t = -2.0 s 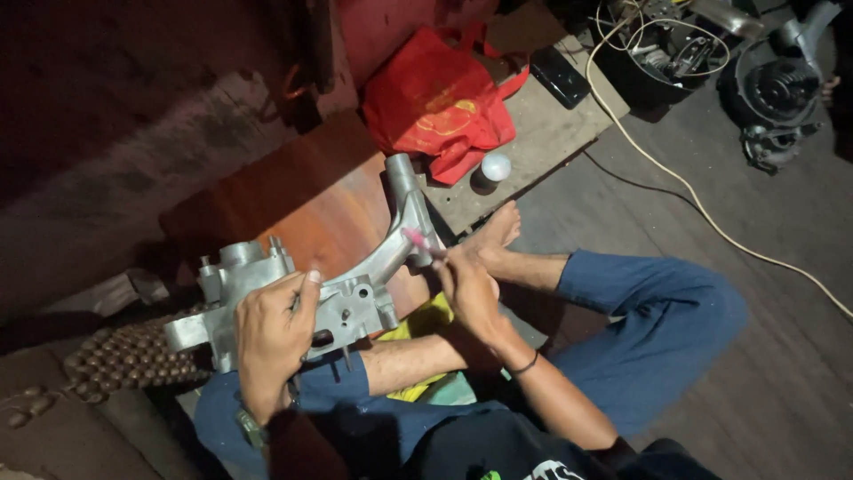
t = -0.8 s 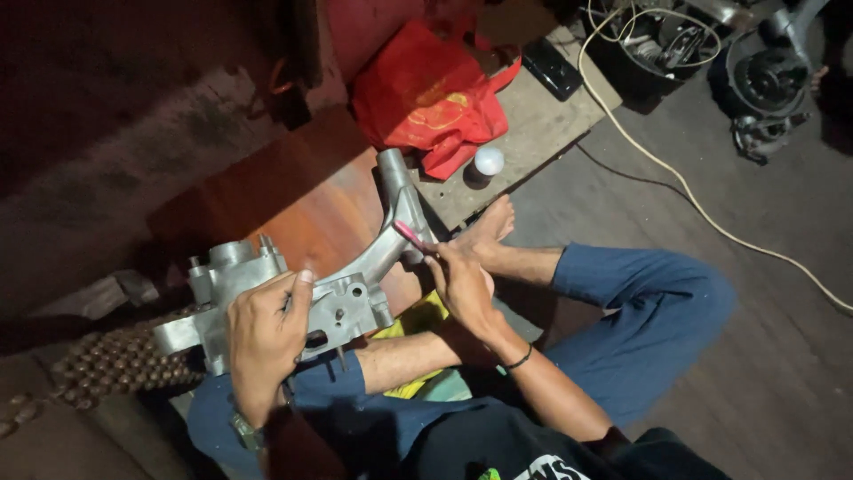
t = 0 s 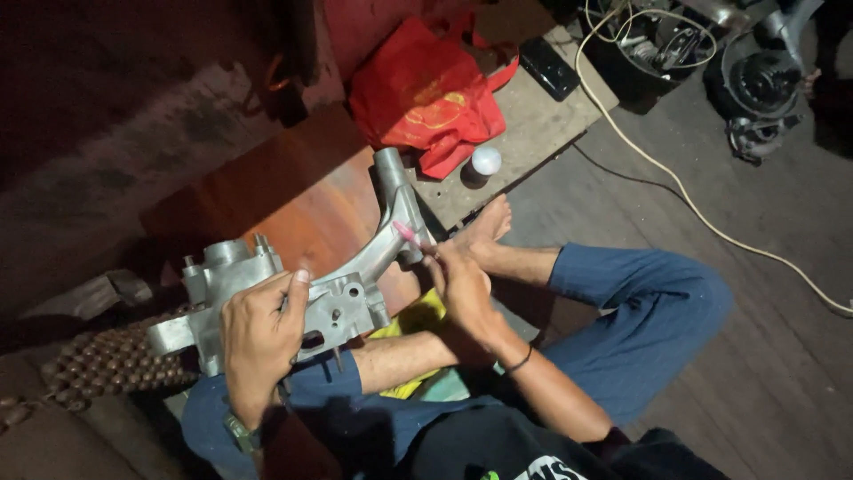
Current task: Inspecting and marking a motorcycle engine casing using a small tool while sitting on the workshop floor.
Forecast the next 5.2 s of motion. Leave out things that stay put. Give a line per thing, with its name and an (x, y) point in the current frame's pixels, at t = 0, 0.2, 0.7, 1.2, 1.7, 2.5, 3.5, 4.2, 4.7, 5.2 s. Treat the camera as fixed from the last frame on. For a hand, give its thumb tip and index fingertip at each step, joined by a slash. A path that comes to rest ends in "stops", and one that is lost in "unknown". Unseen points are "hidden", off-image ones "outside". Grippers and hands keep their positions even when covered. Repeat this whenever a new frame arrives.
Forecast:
pink toothbrush: (421, 247) (392, 279) (416, 248) (401, 268) (388, 296) (384, 283) (406, 268) (413, 237) (397, 260) (430, 250)
right hand: (427, 260)/(421, 246) (406, 289)/(396, 283) (412, 268)/(408, 263) (403, 284)/(406, 283) (400, 304)/(398, 297) (392, 299)/(384, 286) (407, 280)/(413, 279) (415, 253)/(411, 245) (407, 274)/(406, 270) (429, 259)/(428, 247)

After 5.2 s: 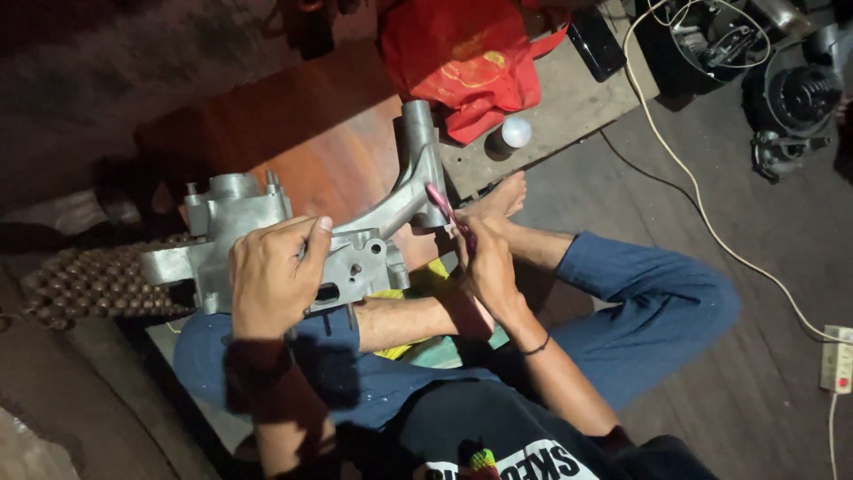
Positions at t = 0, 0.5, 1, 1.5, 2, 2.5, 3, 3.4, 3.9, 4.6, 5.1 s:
pink toothbrush: (453, 219) (453, 218) (454, 219) (455, 212) (452, 204) (446, 208) (446, 191) (450, 226) (438, 223) (400, 235) (400, 251)
right hand: (451, 228)/(451, 216) (448, 223)/(449, 213) (449, 223)/(452, 216) (451, 221)/(452, 211) (453, 217)/(453, 208) (451, 224)/(451, 214) (449, 208)/(450, 203) (448, 232)/(455, 235) (443, 236)/(447, 235) (424, 246)/(423, 240) (406, 268)/(404, 255)

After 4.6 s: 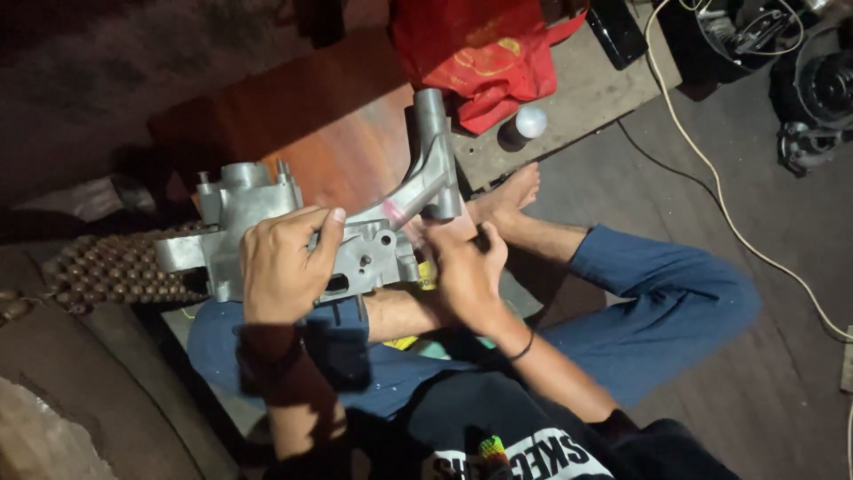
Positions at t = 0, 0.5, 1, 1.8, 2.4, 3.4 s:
pink toothbrush: (412, 228) (411, 244) (432, 206) (430, 206) (438, 195) (439, 209)
left hand: (337, 209)/(329, 254) (334, 204)/(324, 256) (331, 205)/(316, 262) (335, 207)/(321, 260) (336, 205)/(318, 258) (332, 205)/(312, 258)
right hand: (436, 239)/(435, 233) (418, 261)/(416, 248) (438, 226)/(441, 226) (443, 227)/(444, 223) (428, 252)/(429, 251) (443, 227)/(441, 223)

